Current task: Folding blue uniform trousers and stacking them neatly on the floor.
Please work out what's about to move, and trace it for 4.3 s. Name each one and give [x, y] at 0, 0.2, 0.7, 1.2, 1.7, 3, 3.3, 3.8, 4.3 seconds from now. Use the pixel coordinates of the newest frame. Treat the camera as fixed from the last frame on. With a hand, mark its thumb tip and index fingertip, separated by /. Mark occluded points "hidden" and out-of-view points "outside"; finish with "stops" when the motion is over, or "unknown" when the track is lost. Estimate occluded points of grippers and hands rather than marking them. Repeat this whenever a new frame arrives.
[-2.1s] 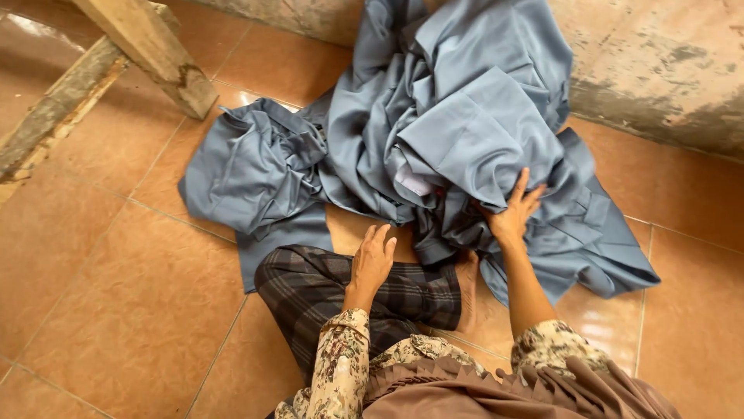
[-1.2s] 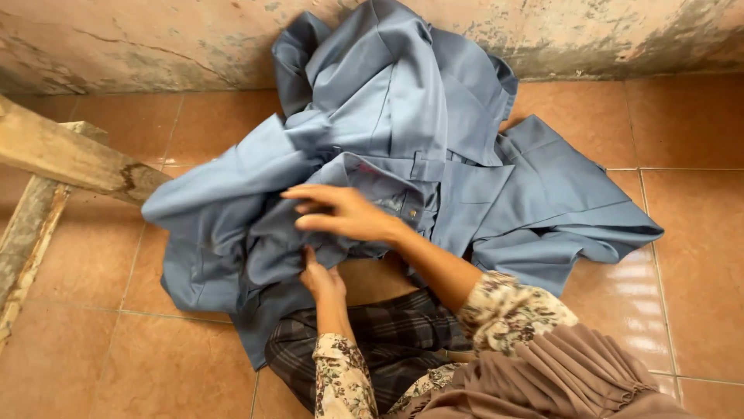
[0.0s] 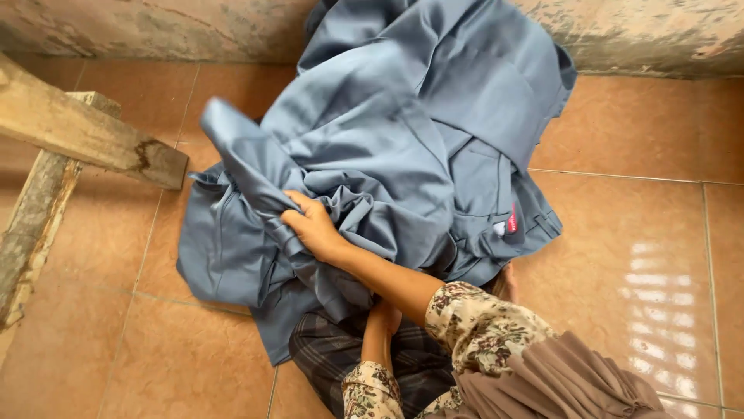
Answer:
blue uniform trousers: [494, 105] [494, 105] [505, 94] [440, 108] [307, 208] [315, 181] [330, 192] [358, 244] [367, 267]
heap of blue trousers: [378, 175] [382, 174] [362, 164] [284, 219] [227, 356] stops
left hand: [408, 281]/[403, 273] [404, 293]/[396, 282] [413, 249]/[381, 208] [398, 276]/[377, 243] [303, 302]/[306, 295] [262, 319]/[249, 325] [223, 365]/[234, 367] outside [259, 374]/[259, 360]
right hand: [282, 220]/[269, 198] [314, 232]/[306, 212] [495, 126]/[556, 115] [430, 123]/[441, 113] [243, 265]/[264, 228] [378, 156]/[351, 127] [334, 202]/[298, 176] [469, 158]/[438, 152] [328, 226]/[317, 214]

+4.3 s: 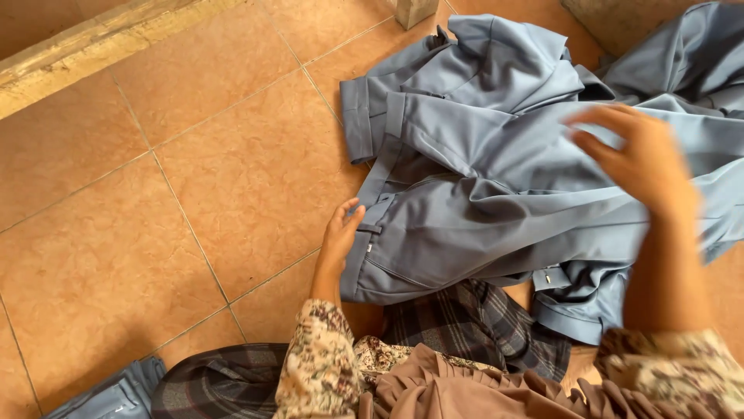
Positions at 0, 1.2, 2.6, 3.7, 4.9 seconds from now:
blue uniform trousers: [523, 204] [521, 197] [394, 191] [294, 237] [220, 269]
left hand: [362, 211]/[359, 202] [330, 229]/[325, 198] [214, 299]/[210, 304] [192, 282]/[205, 285] [194, 290]/[218, 281]
right hand: [572, 139]/[569, 122] [356, 226]/[364, 218] [369, 234]/[373, 235] [354, 256]/[350, 257] [314, 277]/[329, 259]

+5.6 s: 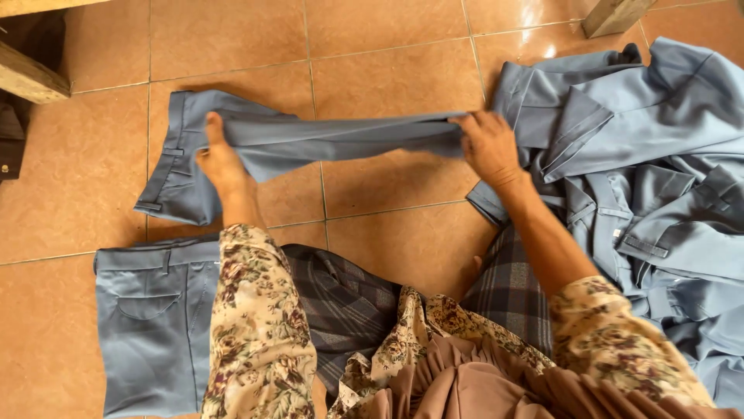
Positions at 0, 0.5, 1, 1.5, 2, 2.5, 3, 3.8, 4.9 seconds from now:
blue uniform trousers: [302, 142] [325, 182] [327, 179] [323, 180] [325, 176] [314, 176] [351, 179] [397, 180] [336, 172]
left hand: [212, 107]/[217, 138] [270, 237]/[247, 248] [354, 211]/[336, 188] [348, 208]/[327, 188] [333, 199]/[310, 186] [337, 202]/[315, 183] [345, 193]/[344, 181] [463, 265]/[469, 235] [335, 203]/[326, 198]
right hand: [468, 132]/[453, 118] [473, 239]/[459, 230] [478, 201]/[495, 185] [453, 172]/[458, 161] [478, 185]/[486, 183] [459, 195]/[469, 185] [538, 176]/[559, 162] [573, 119]/[638, 69] [460, 210]/[471, 191]

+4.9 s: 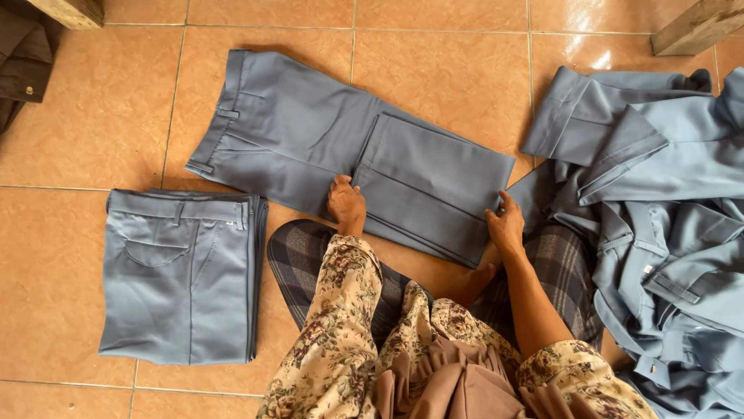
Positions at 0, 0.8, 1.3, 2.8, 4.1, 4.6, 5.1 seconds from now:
blue uniform trousers: [360, 157] [438, 181] [424, 177] [404, 179] [424, 172] [435, 193] [93, 299]
left hand: [356, 189]/[347, 183] [420, 239]/[436, 202] [470, 269]/[473, 275] [371, 192]/[343, 189] [428, 235]/[417, 235] [415, 245]/[416, 231] [182, 337]/[149, 312]
right hand: [486, 213]/[501, 194] [580, 181]/[589, 151] [403, 178]/[412, 145] [441, 241]/[420, 199] [464, 173]/[470, 180] [513, 119]/[513, 112] [244, 114]/[267, 95]

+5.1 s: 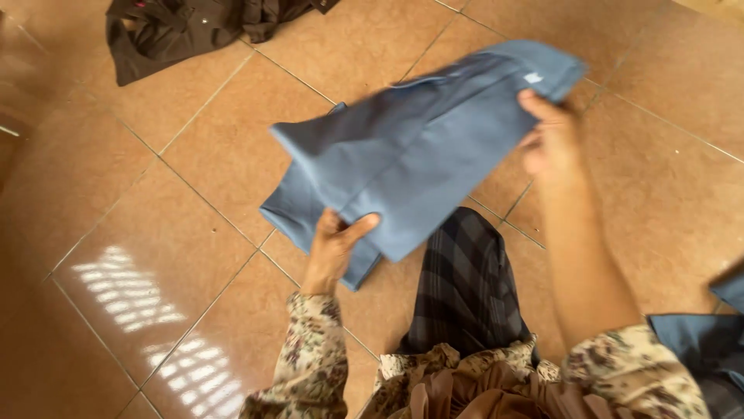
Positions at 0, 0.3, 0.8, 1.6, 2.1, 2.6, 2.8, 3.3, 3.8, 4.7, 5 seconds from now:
blue uniform trousers: [418, 151] [342, 196] [336, 189] [624, 204] stops
left hand: [379, 222]/[363, 190] [341, 264]/[324, 252] [324, 259]/[281, 251] [491, 180]/[481, 145] [647, 234]/[651, 213] outside outside outside outside outside [710, 295]/[693, 274]
right hand: [530, 93]/[545, 89] [416, 181]/[436, 168] [420, 186]/[437, 168] [528, 189]/[555, 163] [693, 266]/[742, 257] outside outside outside outside outside outside

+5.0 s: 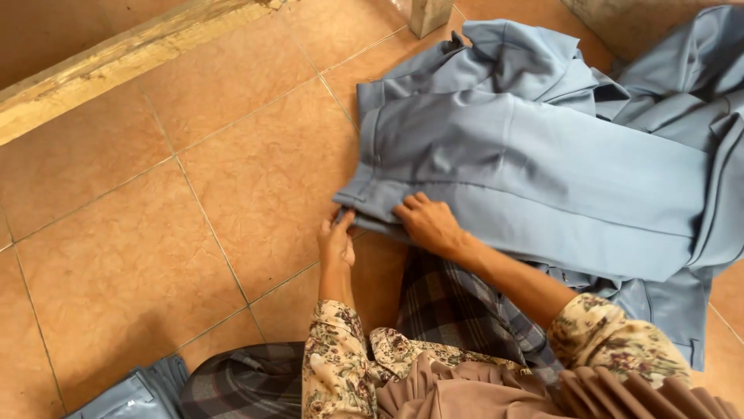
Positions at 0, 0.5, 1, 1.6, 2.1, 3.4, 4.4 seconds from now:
blue uniform trousers: [529, 180] [530, 186] [435, 203] [372, 222] [315, 240] [182, 304] [181, 291]
left hand: [354, 210]/[340, 207] [367, 213]/[370, 227] [243, 264]/[242, 279] [266, 274]/[287, 285] [206, 327]/[174, 316] [132, 363]/[159, 353] [177, 346]/[189, 353]
right hand: [404, 216]/[400, 213] [392, 252]/[391, 238] [363, 259]/[344, 244] [300, 289]/[279, 270] [341, 306]/[308, 281] [373, 267]/[375, 266] [326, 201]/[322, 212]

